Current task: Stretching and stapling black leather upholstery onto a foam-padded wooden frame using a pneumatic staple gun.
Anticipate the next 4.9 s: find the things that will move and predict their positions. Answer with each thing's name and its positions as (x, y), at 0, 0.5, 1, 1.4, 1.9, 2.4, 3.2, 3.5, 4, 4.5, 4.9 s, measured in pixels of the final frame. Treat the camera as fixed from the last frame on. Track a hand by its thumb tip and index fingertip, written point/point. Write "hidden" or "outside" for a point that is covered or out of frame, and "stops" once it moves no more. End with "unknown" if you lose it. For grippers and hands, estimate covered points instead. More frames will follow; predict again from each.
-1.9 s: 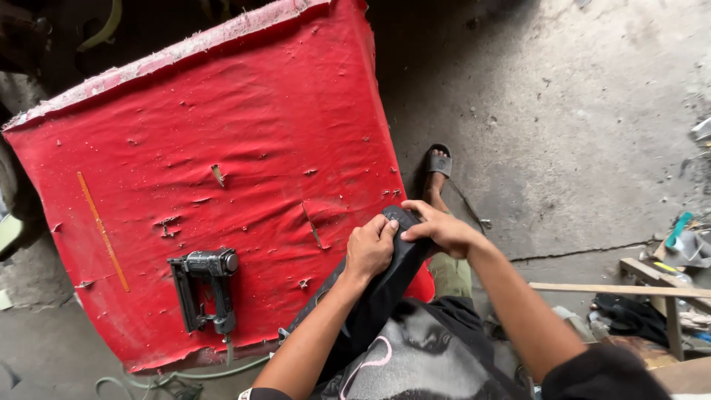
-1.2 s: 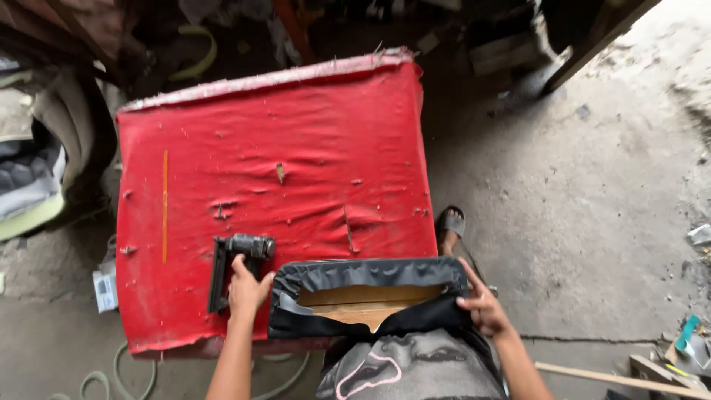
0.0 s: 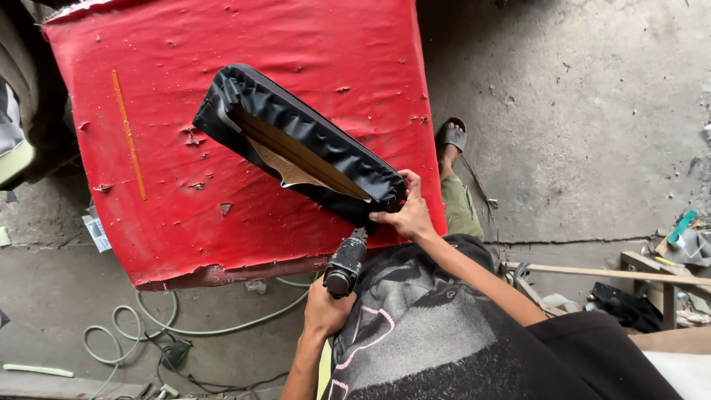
black leather-covered wooden panel: (298, 148) (298, 139) (293, 145) (309, 152) (325, 162) (326, 153) (311, 140) (318, 139) (335, 136) (355, 175) (386, 192)
pneumatic staple gun: (344, 267) (350, 266) (364, 265) (291, 262) (238, 220) stops
left hand: (348, 294)/(343, 292) (356, 295)/(350, 295) (365, 289)/(363, 280) (306, 280)/(289, 268) (305, 181)/(266, 188) (312, 191)/(316, 199) (303, 187)/(318, 210) (309, 160)/(322, 175) (320, 148)/(324, 155) (337, 148)/(333, 110) (388, 158)/(391, 143)
right hand: (372, 216)/(398, 176) (370, 216)/(400, 180) (372, 216)/(400, 180) (384, 212)/(411, 173) (390, 164)/(411, 124) (300, 151)/(325, 114) (314, 143)/(331, 110) (330, 126)/(335, 114) (344, 169)/(343, 156) (356, 166)/(366, 169) (398, 179)/(400, 187)

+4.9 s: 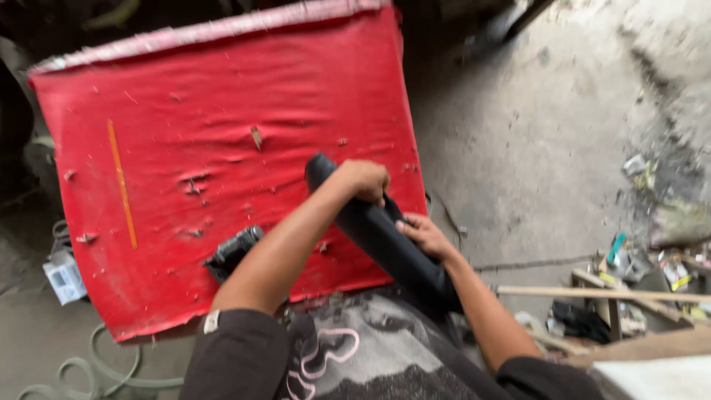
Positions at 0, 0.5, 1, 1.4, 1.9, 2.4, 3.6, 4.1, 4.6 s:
black leather-covered wooden panel: (383, 236) (384, 224) (365, 253) (348, 264) (356, 245) (359, 244) (388, 265) (384, 251) (370, 236)
pneumatic staple gun: (233, 253) (233, 253) (233, 253) (241, 264) (257, 279) (322, 296) (252, 282) (256, 274) (256, 274)
left hand: (386, 205)/(386, 190) (388, 191)/(388, 184) (346, 212)/(342, 200) (263, 266)/(225, 266) (278, 303)/(255, 292) (337, 333)/(335, 328) (298, 257)/(272, 239) (336, 200)/(327, 185) (334, 183)/(328, 183)
right hand: (394, 223)/(396, 230) (402, 210)/(413, 230) (368, 238)/(386, 255) (353, 259)/(366, 267) (343, 257)/(361, 255) (343, 264)/(361, 263) (392, 252)/(392, 256) (360, 200)/(366, 212) (355, 196)/(367, 215)

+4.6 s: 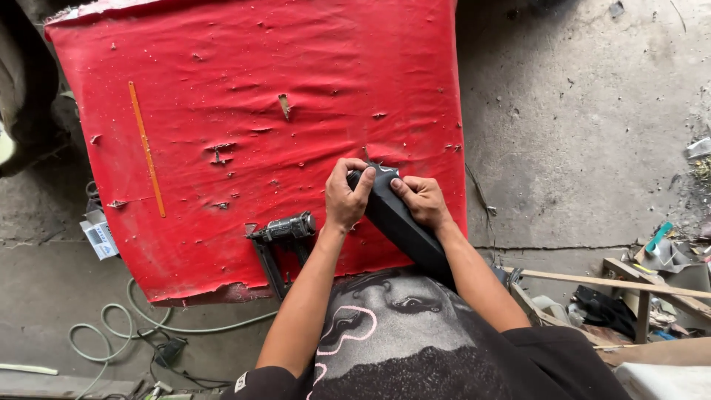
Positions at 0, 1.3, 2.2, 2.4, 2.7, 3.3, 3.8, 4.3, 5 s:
black leather-covered wooden panel: (407, 227) (409, 223) (420, 243) (422, 245) (420, 245) (413, 234) (394, 223) (392, 208) (396, 200)
pneumatic staple gun: (282, 249) (282, 249) (316, 269) (322, 276) (339, 280) (328, 294) (280, 251) (281, 244) (281, 244)
left hand: (373, 168)/(366, 167) (321, 261)/(282, 250) (326, 296)/(325, 293) (335, 301)/(335, 296) (345, 309)/(345, 290) (340, 326)/(336, 317) (320, 263)/(284, 247) (394, 272)/(376, 243) (435, 241)/(430, 220)
right hand: (392, 180)/(404, 201) (390, 175)/(390, 185) (346, 225)/(361, 227) (346, 225)/(360, 227) (345, 226)/(360, 227) (345, 214)/(360, 212) (420, 293)/(431, 257) (435, 242)/(419, 238) (430, 223)/(425, 242)

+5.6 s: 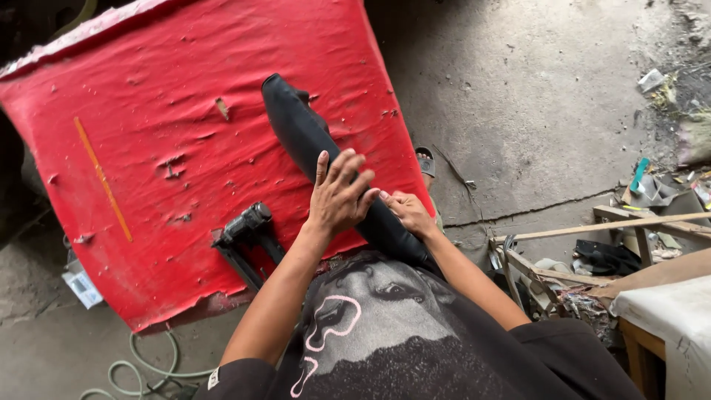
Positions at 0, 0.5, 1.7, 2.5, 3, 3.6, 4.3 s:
black leather-covered wooden panel: (342, 172) (354, 167) (332, 170) (311, 183) (312, 184) (313, 186) (308, 190)
pneumatic staple gun: (249, 240) (249, 240) (253, 250) (310, 269) (337, 263) (353, 280) (363, 295)
left hand: (376, 192)/(366, 177) (367, 215)/(351, 209) (292, 255)/(250, 251) (322, 294)/(320, 295) (342, 297)/(341, 288) (356, 314)/(358, 305) (364, 321)/(361, 317)
right hand: (381, 197)/(387, 217) (392, 194)/(388, 206) (367, 187)/(377, 200) (344, 215)/(365, 216) (344, 216)/(365, 217) (348, 218)/(367, 218) (373, 236)/(380, 230)

